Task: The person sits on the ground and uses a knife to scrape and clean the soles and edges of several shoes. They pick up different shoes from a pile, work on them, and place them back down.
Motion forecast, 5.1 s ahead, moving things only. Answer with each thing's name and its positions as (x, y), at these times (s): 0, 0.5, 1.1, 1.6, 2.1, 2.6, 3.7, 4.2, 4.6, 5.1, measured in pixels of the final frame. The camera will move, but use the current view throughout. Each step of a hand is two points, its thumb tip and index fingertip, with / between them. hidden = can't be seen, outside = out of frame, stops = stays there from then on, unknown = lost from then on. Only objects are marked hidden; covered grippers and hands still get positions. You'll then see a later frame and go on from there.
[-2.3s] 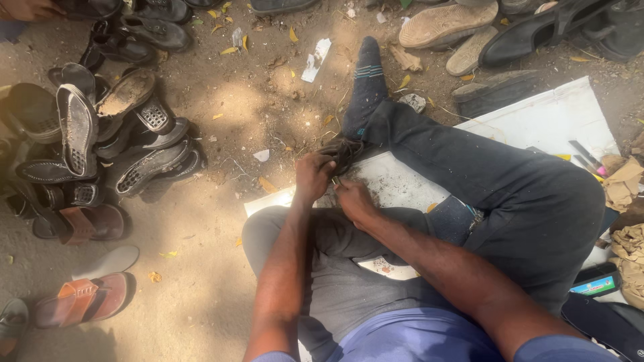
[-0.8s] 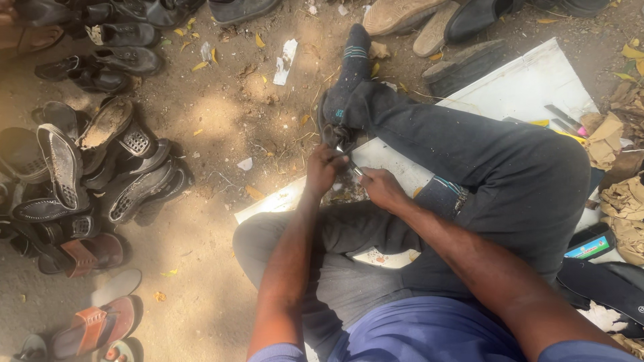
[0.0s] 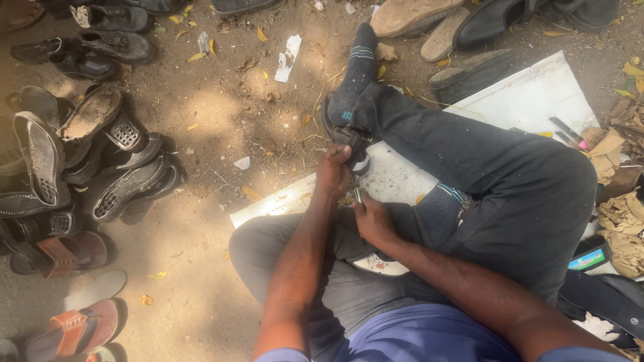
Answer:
knife with yellow handle: (357, 193) (347, 199) (387, 185) (379, 170) (376, 175) (372, 179) (361, 163) (351, 161) (355, 195) (361, 171)
black shoe sole with grey tread: (344, 136) (348, 138) (333, 151) (318, 164) (317, 162) (320, 162) (320, 166) (330, 166) (333, 164) (340, 153)
black leather shoe upper: (342, 137) (344, 138) (330, 147) (316, 160) (314, 158) (315, 158) (317, 140) (321, 139) (323, 140) (326, 131)
left hand: (348, 148)/(352, 148) (344, 165)/(349, 162) (366, 168)/(368, 167) (357, 148)/(355, 149) (357, 148)/(352, 155) (349, 141)/(351, 142) (337, 145)/(338, 142) (335, 144)/(336, 139) (330, 143)/(322, 132) (342, 144)/(315, 134)
right hand: (355, 201)/(355, 197) (343, 202)/(340, 205) (390, 190)/(393, 193) (385, 181)/(381, 177) (380, 181)/(378, 180) (373, 186)/(373, 183) (366, 172)/(366, 171) (352, 169)/(355, 171) (358, 201)/(359, 199) (363, 177)/(363, 176)

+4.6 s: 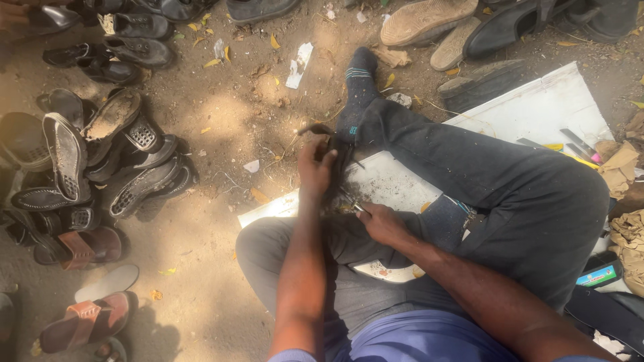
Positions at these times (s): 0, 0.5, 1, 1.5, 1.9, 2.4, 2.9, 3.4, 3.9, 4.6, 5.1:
knife with yellow handle: (355, 205) (362, 181) (372, 190) (376, 180) (377, 195) (369, 218) (368, 218) (364, 211) (357, 199) (348, 155) (350, 160)
black shoe sole with grey tread: (335, 173) (342, 162) (345, 163) (348, 173) (349, 174) (349, 175) (354, 173) (356, 173) (362, 167) (350, 171) (350, 163)
black leather shoe upper: (327, 149) (330, 140) (333, 135) (334, 141) (335, 144) (332, 150) (334, 153) (333, 158) (332, 158) (321, 156) (314, 153)
left hand: (334, 153)/(326, 141) (345, 154)/(319, 142) (343, 155)/(327, 142) (341, 152)/(328, 139) (336, 150)/(329, 142) (329, 148)/(327, 148) (322, 147)/(331, 158) (322, 150)/(331, 161) (317, 153)/(331, 155) (329, 146)/(325, 145) (324, 142)/(325, 147)
right hand: (358, 211)/(360, 209) (364, 188)/(365, 186) (374, 200)/(374, 198) (379, 185)/(380, 182) (382, 204)/(383, 206) (375, 231)/(373, 226) (368, 229)/(369, 233) (364, 222)/(365, 226) (349, 209)/(351, 212) (355, 168)/(356, 150) (354, 173)/(357, 157)

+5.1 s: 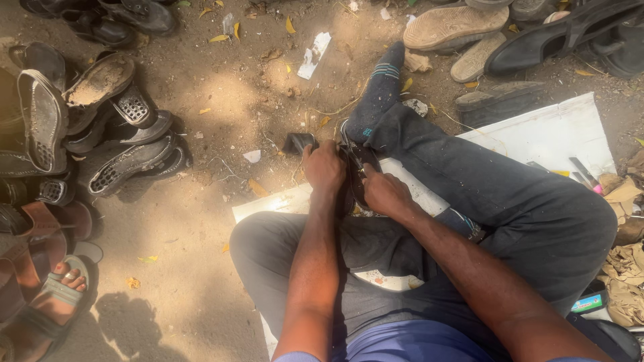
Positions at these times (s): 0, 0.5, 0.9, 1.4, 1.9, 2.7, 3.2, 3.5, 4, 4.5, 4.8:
knife with yellow handle: (360, 168) (365, 186) (351, 152) (346, 156) (379, 208) (379, 199) (375, 220) (377, 221) (389, 191) (385, 179) (376, 202)
black shoe sole with grey tread: (360, 171) (360, 172) (356, 180) (356, 179) (364, 167) (362, 178) (366, 176) (366, 176) (357, 172) (269, 152) (81, 118)
black leather shoe upper: (324, 156) (328, 159) (325, 157) (318, 154) (316, 161) (319, 178) (311, 154) outside hidden hidden hidden
left hand: (335, 146)/(336, 151) (334, 154)/(338, 153) (334, 147)/(332, 154) (333, 147)/(333, 154) (323, 145)/(322, 144) (349, 155)/(333, 158) (314, 143)/(307, 141) outside (356, 187)/(333, 185) (260, 169)/(267, 181) (286, 95)/(289, 104)
right hand: (364, 182)/(367, 165) (369, 197)/(370, 184) (355, 165)/(357, 151) (354, 172)/(352, 164) (381, 214)/(380, 198) (383, 208)/(379, 192) (379, 230)/(374, 211) (381, 231)/(376, 211) (392, 203)/(389, 186) (391, 201)/(390, 181) (376, 209)/(376, 189)

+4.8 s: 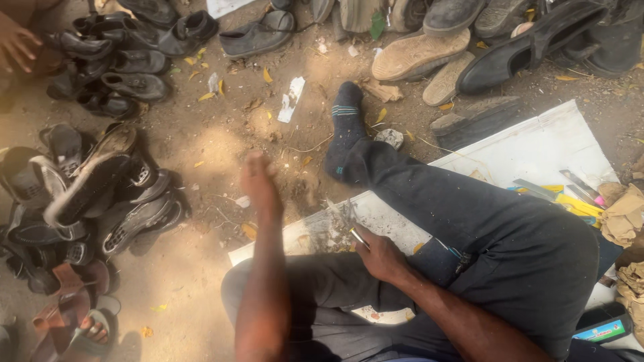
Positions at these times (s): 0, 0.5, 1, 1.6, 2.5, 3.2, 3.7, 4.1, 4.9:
knife with yellow handle: (357, 235) (352, 236) (347, 237) (368, 214) (360, 216) (350, 214) (346, 209) (352, 224) (345, 216)
black shoe sole with grey tread: (89, 188) (127, 203) stops
dusty tan shoe: (420, 54) (433, 37) (302, 151) (321, 199) (344, 202) stops
left hand: (257, 149)/(265, 154) (405, 59)/(414, 13) (299, 175)/(305, 183) (326, 221)/(317, 208) (339, 205)/(338, 206) (341, 211)/(341, 211) (339, 212)/(341, 210) (338, 205)/(338, 205) (338, 205)/(338, 203)
right hand: (357, 244)/(357, 223) (352, 243)/(354, 238) (348, 248)/(348, 228) (372, 235)/(374, 213) (369, 232)/(368, 212) (359, 235)/(362, 216) (353, 230)/(357, 212) (356, 237)/(360, 219) (349, 232)/(346, 223)

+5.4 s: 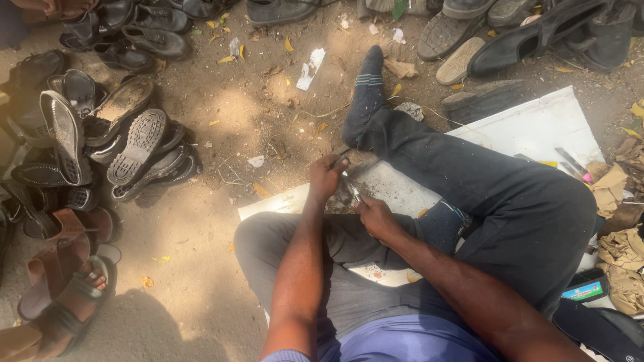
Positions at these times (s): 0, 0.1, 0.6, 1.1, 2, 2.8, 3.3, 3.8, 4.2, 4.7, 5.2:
knife with yellow handle: (353, 190) (355, 196) (375, 189) (389, 202) (379, 212) (363, 212) (364, 203) (380, 203) (398, 205) (395, 197) (386, 181)
dusty tan shoe: (347, 173) (350, 168) (352, 147) (367, 154) (364, 155) (360, 160) (361, 166) (368, 158) (371, 160) (342, 157) (333, 149)
left hand: (345, 161)/(345, 163) (349, 164)/(347, 165) (374, 175)/(361, 169) (380, 176)/(375, 176) (380, 162)/(370, 169) (367, 155)/(362, 165) (356, 147)/(357, 151) (362, 176)/(368, 172) (369, 195)/(374, 193) (364, 185)/(369, 183) (367, 170)/(365, 166)
right hand: (357, 204)/(354, 210) (357, 200)/(351, 203) (375, 193)/(370, 187) (390, 211)/(390, 212) (377, 221)/(377, 222) (361, 213)/(359, 209) (360, 224)/(361, 225) (377, 212)/(378, 219) (400, 212)/(400, 205) (395, 204)/(397, 202) (386, 187)/(386, 181)

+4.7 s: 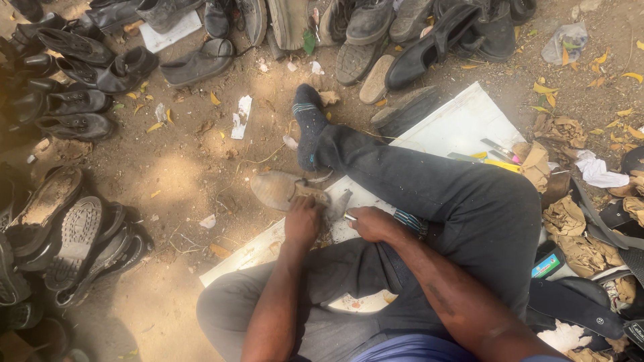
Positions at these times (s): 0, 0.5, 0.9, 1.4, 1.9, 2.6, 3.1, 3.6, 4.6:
knife with yellow handle: (348, 216) (337, 203) (337, 206) (331, 198) (324, 205) (303, 202) (329, 223) (337, 215) (311, 202)
dusty tan shoe: (289, 192) (281, 186) (282, 185) (284, 181) (280, 181) (275, 182) (279, 180) (294, 198) (284, 193)
left hand: (317, 213)/(321, 210) (317, 196)/(315, 194) (316, 193)/(316, 189) (316, 190)/(311, 199) (310, 189)/(307, 192) (284, 183)/(284, 177) (293, 195)/(290, 201) (305, 193)/(304, 198) (292, 191)/(297, 194)
right hand: (350, 223)/(352, 220) (338, 209)/(338, 203) (343, 216)/(346, 214) (334, 205)/(337, 205) (324, 211)/(327, 208) (308, 216)/(308, 210) (336, 235)/(340, 235) (340, 227)/(345, 225) (315, 210)/(313, 202)

